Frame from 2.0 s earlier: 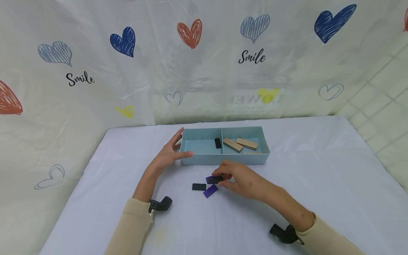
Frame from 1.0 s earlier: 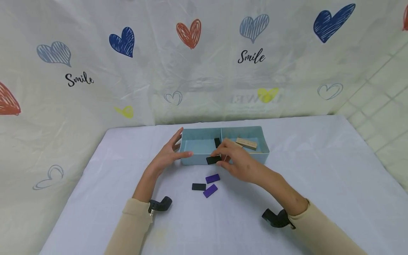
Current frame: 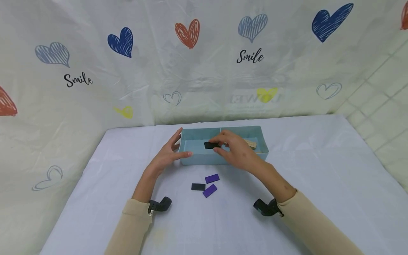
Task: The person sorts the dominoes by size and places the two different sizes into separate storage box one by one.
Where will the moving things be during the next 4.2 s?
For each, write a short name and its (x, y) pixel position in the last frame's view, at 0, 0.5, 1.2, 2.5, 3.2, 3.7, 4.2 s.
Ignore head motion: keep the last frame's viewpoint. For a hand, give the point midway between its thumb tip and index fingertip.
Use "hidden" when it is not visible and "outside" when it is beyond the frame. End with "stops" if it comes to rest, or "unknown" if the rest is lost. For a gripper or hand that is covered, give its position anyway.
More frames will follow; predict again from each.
right hand: (217, 148) (216, 144) (217, 142) (219, 139) (219, 143) (219, 146) (218, 154)

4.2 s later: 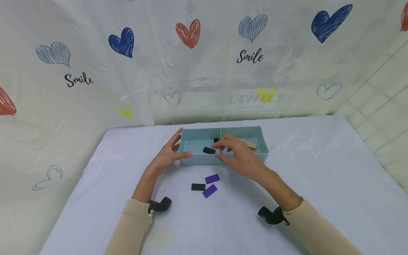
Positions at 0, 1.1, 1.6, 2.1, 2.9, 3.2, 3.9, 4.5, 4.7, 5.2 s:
right hand: (219, 153) (217, 167) (217, 173) (217, 179) (217, 183) (216, 182) (215, 183) (215, 181) (214, 180) (212, 176)

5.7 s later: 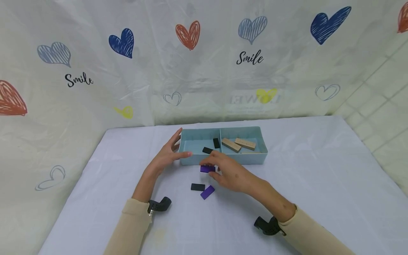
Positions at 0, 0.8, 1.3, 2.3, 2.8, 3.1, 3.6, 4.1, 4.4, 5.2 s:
purple domino: (208, 169) (206, 161) (205, 152) (206, 144) (207, 141) (206, 140) (205, 139) (205, 138) (205, 137) (208, 141)
right hand: (210, 172) (207, 163) (206, 154) (207, 146) (208, 143) (208, 141) (207, 140) (207, 139) (208, 137) (210, 137)

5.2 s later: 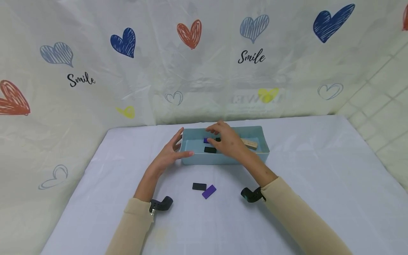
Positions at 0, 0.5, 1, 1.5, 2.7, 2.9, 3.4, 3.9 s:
right hand: (212, 136) (212, 141) (213, 146) (213, 152) (213, 169) (213, 172) (213, 179) (213, 185)

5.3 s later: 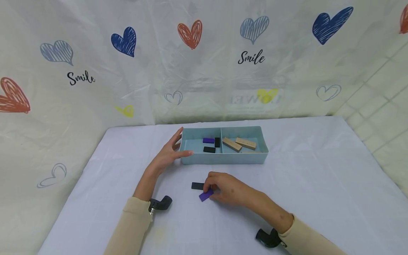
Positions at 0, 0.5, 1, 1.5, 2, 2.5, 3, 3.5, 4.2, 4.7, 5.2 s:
purple domino: (206, 195) (205, 194) (205, 182) (204, 173) (206, 164) (206, 157) (208, 150) (209, 148) (211, 143) (212, 148) hidden
right hand: (213, 198) (212, 197) (212, 186) (212, 176) (214, 168) (214, 161) (216, 155) (216, 152) (217, 146) (219, 143) (220, 144)

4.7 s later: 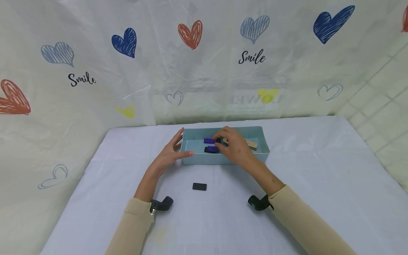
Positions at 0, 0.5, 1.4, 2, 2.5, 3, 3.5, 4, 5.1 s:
right hand: (220, 143) (221, 144) (218, 154) (216, 161) (213, 168) (210, 178) (207, 186) (206, 189) (200, 192)

